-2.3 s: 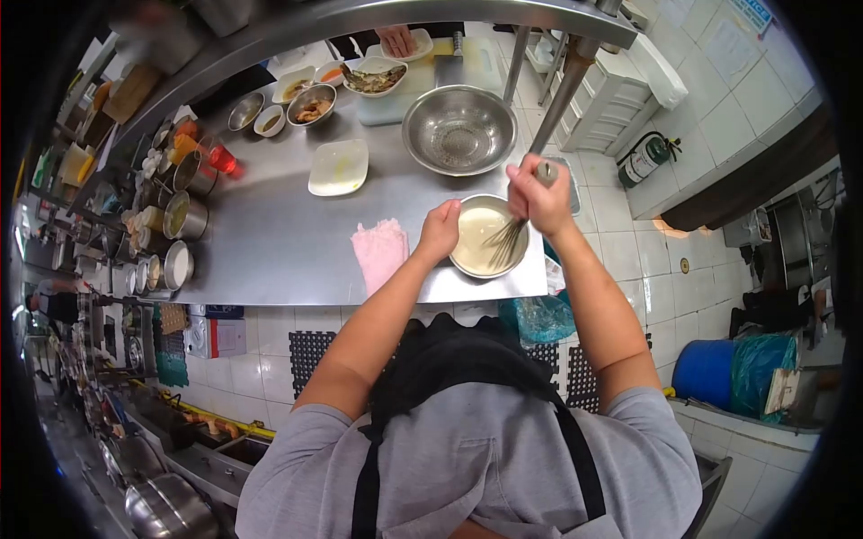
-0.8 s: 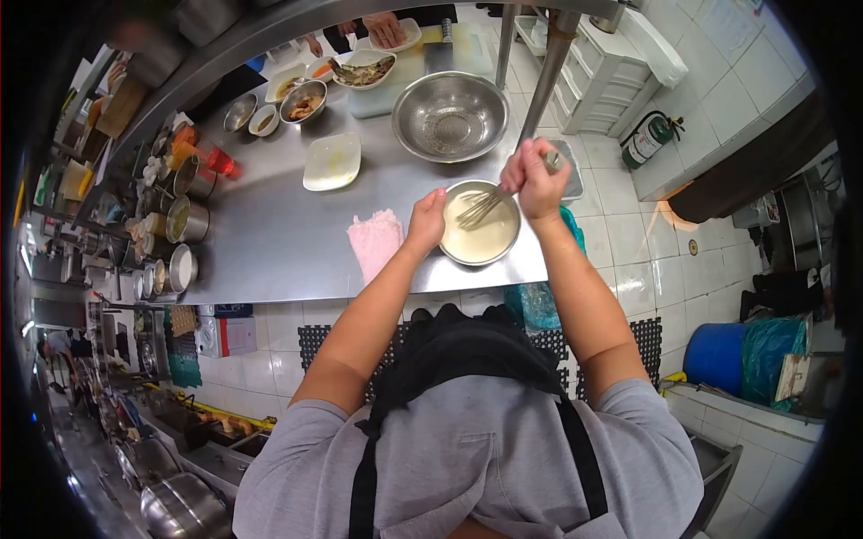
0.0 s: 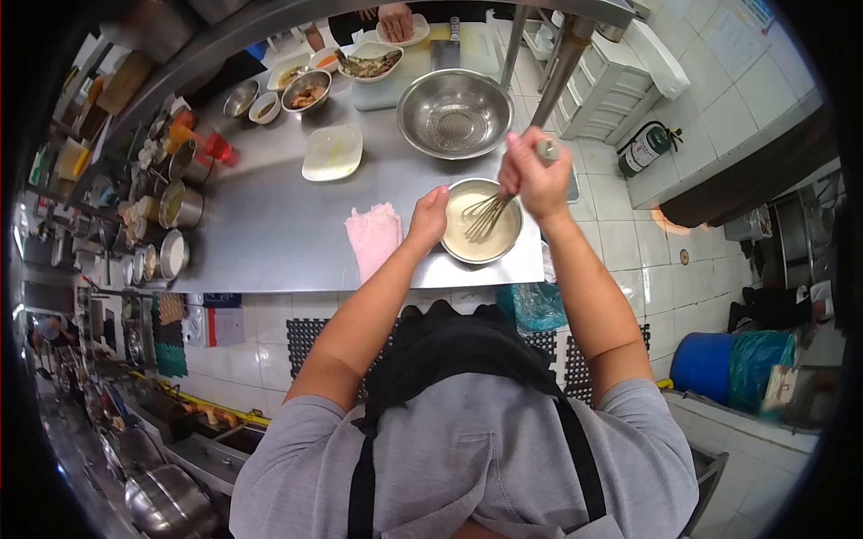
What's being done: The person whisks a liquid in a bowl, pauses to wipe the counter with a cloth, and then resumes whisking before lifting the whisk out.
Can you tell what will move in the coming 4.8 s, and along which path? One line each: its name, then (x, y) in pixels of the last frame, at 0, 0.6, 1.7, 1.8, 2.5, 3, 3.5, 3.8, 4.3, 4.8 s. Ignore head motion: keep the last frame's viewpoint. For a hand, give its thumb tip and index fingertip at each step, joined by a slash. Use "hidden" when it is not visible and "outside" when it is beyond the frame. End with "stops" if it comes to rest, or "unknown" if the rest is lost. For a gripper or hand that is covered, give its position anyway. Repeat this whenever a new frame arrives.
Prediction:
metal balloon whisk: (504, 195) (538, 172) (484, 216) (490, 221) (482, 239) (486, 231) (448, 221) (457, 200) (447, 212) (449, 210)
pink cloth: (374, 239) (372, 250) (375, 251) (376, 249) (373, 247) (309, 253) (266, 257) (260, 250) (250, 238) (296, 242)
left hand: (446, 188)/(455, 189) (388, 234)/(376, 215) (389, 239)/(364, 214) (389, 240)/(363, 214) (402, 244)/(377, 218) (332, 242)/(308, 224) (280, 241)/(258, 232) unknown
right hand: (508, 136)/(520, 163) (617, 78)/(606, 117) (515, 177)/(518, 195) (521, 188)/(524, 206) (492, 230)/(499, 241) (501, 220)/(509, 232) (461, 191)/(471, 206) (487, 153)/(491, 170) (475, 177)/(477, 194) (474, 176)/(476, 191)

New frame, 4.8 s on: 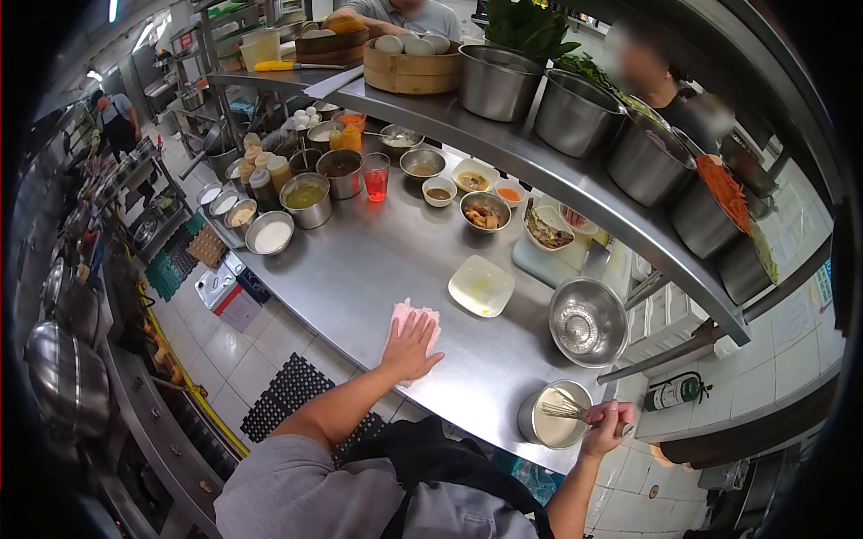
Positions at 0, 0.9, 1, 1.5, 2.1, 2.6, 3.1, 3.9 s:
metal balloon whisk: (585, 415) (611, 428) (616, 422) (611, 426) (609, 425) (610, 421) (623, 416) (622, 433)
left hand: (441, 354)/(431, 320) (576, 383)/(572, 383) (575, 383)/(574, 380) (569, 381)/(568, 381) (569, 382)/(566, 384) (571, 386)/(569, 386) (571, 390)/(570, 388) (572, 394)/(571, 393)
right hand: (616, 404)/(609, 413) (653, 402)/(640, 417) (656, 401)/(643, 415) (652, 393)/(646, 409) (646, 388)/(641, 405) (635, 389)/(631, 408) (657, 383)/(652, 400) (651, 392)/(645, 410)

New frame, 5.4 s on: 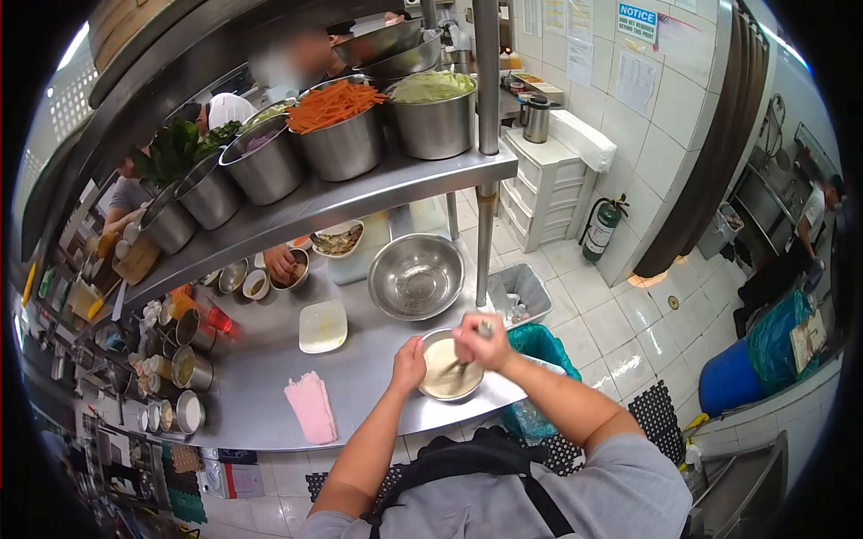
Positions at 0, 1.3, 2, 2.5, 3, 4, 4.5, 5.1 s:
metal balloon whisk: (465, 354) (449, 346) (446, 335) (453, 342) (463, 327) (449, 339) (465, 341) (460, 346)
right hand: (455, 329)/(469, 343) (435, 311)/(449, 321) (437, 295)/(451, 307) (461, 294)/(470, 308) (476, 283)/(483, 301) (456, 297)/(466, 313) stops

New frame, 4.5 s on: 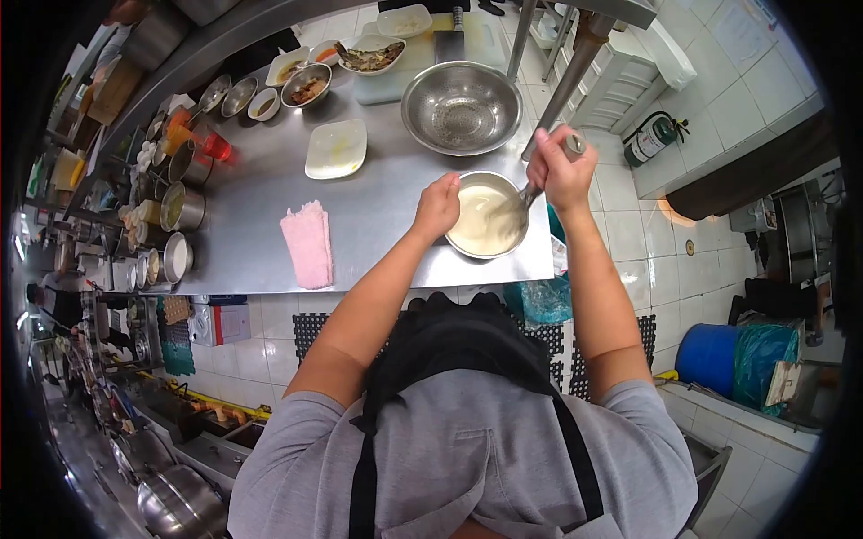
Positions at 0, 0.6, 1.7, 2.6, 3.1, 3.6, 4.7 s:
metal balloon whisk: (530, 194) (522, 199) (521, 176) (554, 169) (549, 168) (489, 209) (524, 194)
right hand: (529, 140)/(543, 162) (531, 135)/(542, 160) (529, 123)/(538, 149) (642, 90)/(631, 124) (635, 85)/(624, 124) (528, 145)/(533, 171) (557, 131)/(557, 155)

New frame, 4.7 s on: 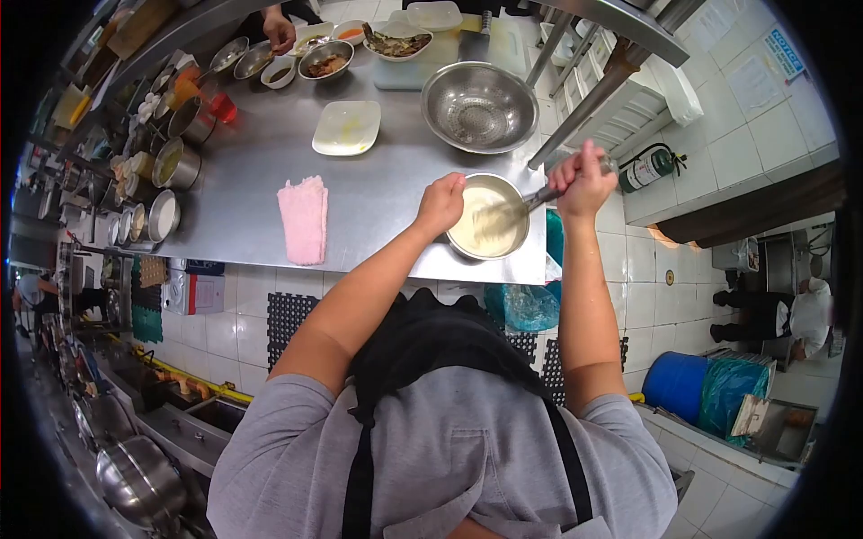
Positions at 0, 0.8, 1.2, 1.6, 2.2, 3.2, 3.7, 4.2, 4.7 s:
metal balloon whisk: (539, 197) (546, 184) (559, 185) (561, 196) (543, 184) (569, 192) (541, 199) (564, 190) (557, 189)
right hand: (580, 142)/(575, 165) (593, 137)/(591, 158) (576, 136)/(579, 155) (569, 127)/(577, 151) (536, 129)/(545, 151) (576, 136)/(580, 160) (558, 146)/(565, 168) (630, 133)/(622, 160) (618, 127)/(608, 154)

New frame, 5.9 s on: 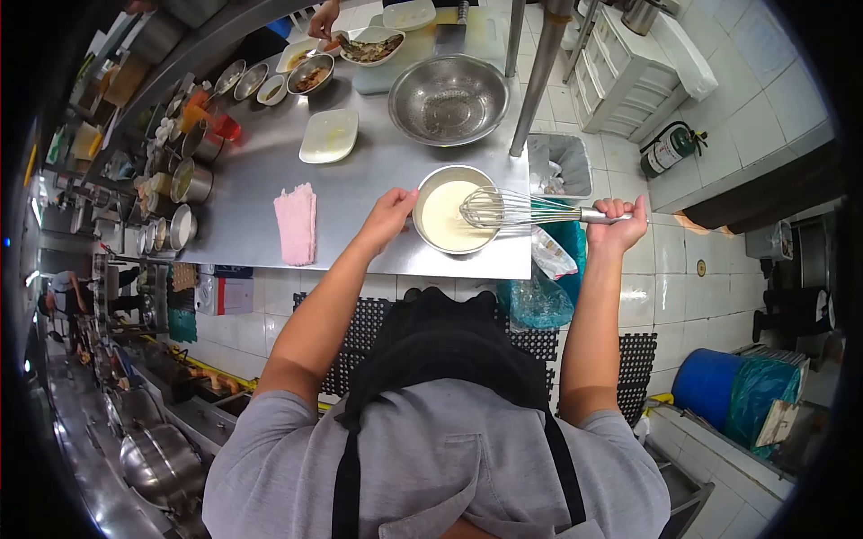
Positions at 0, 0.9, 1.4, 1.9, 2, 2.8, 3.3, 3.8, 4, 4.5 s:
metal balloon whisk: (556, 212) (636, 263) (611, 236) (470, 234) (489, 232) (521, 207) (547, 195) (621, 209) (622, 223) (611, 256)
small steel bowl of batter: (456, 209) (455, 219) (465, 238) (454, 225) (456, 227) (459, 227) (460, 227) (490, 228) (520, 236) (542, 279)
left hand: (416, 189)/(418, 201) (428, 237)/(431, 239) (445, 263)/(456, 287) (414, 191)/(424, 199) (412, 193)/(424, 202) (417, 229)/(418, 239) (436, 248)/(428, 253) (462, 244)/(455, 249) (490, 252)/(484, 256) (507, 296)/(506, 296)
right hand: (642, 198)/(630, 210) (658, 333)/(651, 317) (702, 248)/(682, 263) (506, 185)/(512, 211) (513, 177)/(520, 204) (607, 127)/(592, 169) (618, 118)/(605, 159) (712, 178)/(690, 197) (701, 230)/(686, 236) (660, 289)/(641, 276)

